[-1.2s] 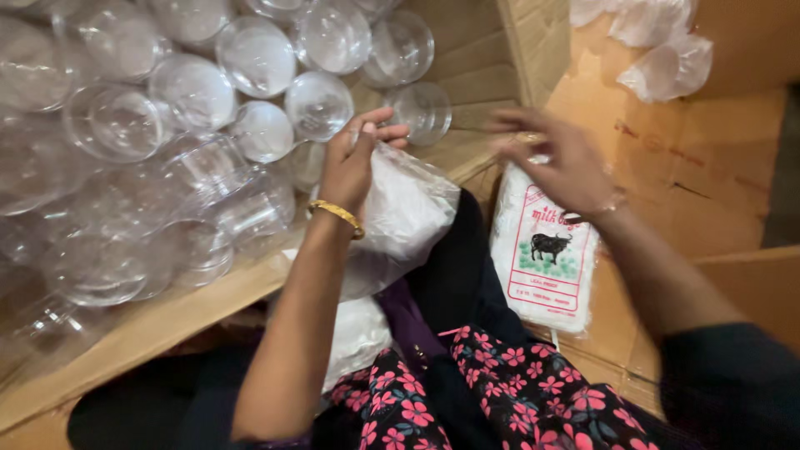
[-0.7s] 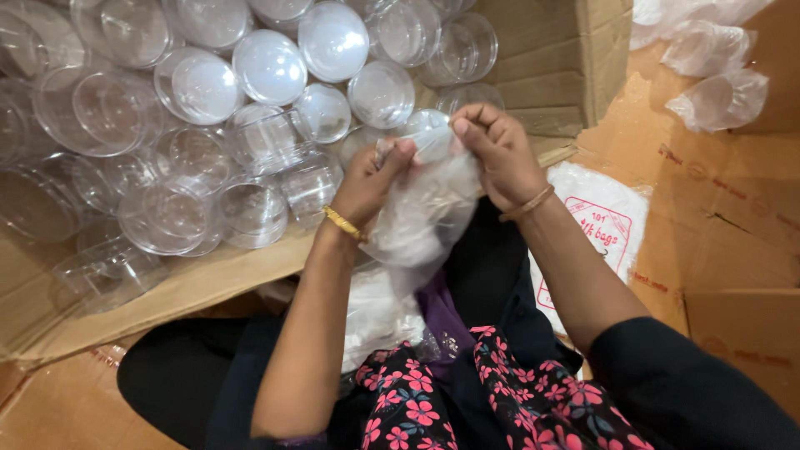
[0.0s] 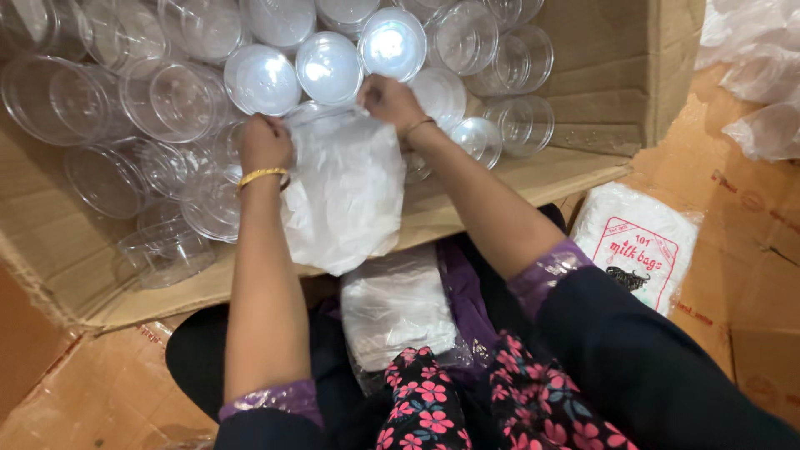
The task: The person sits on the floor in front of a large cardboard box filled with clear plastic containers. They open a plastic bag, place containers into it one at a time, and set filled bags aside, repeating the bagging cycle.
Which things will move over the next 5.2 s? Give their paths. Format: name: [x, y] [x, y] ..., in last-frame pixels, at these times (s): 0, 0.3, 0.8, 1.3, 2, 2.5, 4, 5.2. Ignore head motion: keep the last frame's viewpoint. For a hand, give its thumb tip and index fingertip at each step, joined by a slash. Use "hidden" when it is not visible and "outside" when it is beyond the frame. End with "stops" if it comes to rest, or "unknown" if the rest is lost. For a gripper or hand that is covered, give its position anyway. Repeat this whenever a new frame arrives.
bunch of thin plastic bags: [335, 219] [358, 233] [379, 250] [426, 222] [436, 232] [359, 246] [325, 257] [363, 247]
translucent plastic bag: [344, 175] [365, 172] [414, 209] [732, 99] hidden hidden hidden hidden
translucent plastic bag: hidden hidden hidden hidden hidden [374, 209] [376, 199] [422, 132]
clear plastic container: [359, 183] [378, 204] [413, 242] [731, 101] hidden hidden hidden hidden
clear plastic container: [355, 182] [355, 182] [355, 182] [355, 182] [355, 182] hidden hidden [426, 149]
left hand: [287, 107]/[282, 115] [334, 137]/[337, 135] [407, 116]/[399, 115] [436, 129]/[443, 107] [410, 269]/[416, 227] [354, 171]/[360, 156] [323, 162]/[327, 149] [368, 159]/[379, 157]
right hand: [351, 88]/[346, 89] [389, 117]/[391, 129] [447, 173]/[415, 164] [747, 98]/[756, 92] [474, 191]/[470, 185] [392, 175]/[392, 173] [400, 147]/[399, 145] [431, 161]/[415, 136]

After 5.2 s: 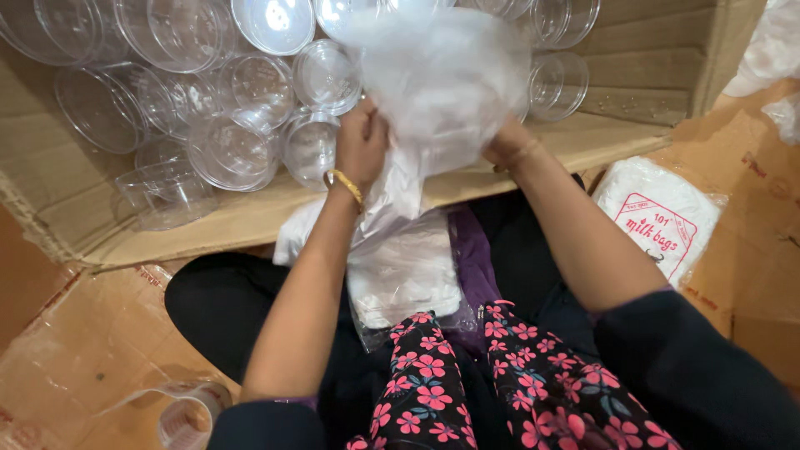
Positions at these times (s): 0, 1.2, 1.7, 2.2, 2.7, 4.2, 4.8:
bunch of thin plastic bags: [369, 206] [424, 186] [431, 189] [374, 210] [347, 233] [343, 216] [472, 151]
translucent plastic bag: [440, 87] outside hidden hidden hidden hidden hidden
translucent plastic bag: hidden hidden hidden [394, 166] [376, 175] [374, 75] [685, 196]
clear plastic container: hidden hidden hidden hidden hidden [387, 101] [678, 215]
left hand: [380, 113]/[392, 112] [393, 85]/[410, 80] [437, 110]/[441, 107] [365, 131]/[367, 110] [293, 111]/[310, 123] [335, 126]/[332, 124] [506, 60]/[503, 25]
right hand: [447, 120]/[431, 92] [762, 20]/[771, 18] [464, 116]/[463, 110] [430, 117]/[423, 125] [451, 89]/[447, 119] [428, 103]/[415, 106] [689, 129]/[678, 145]

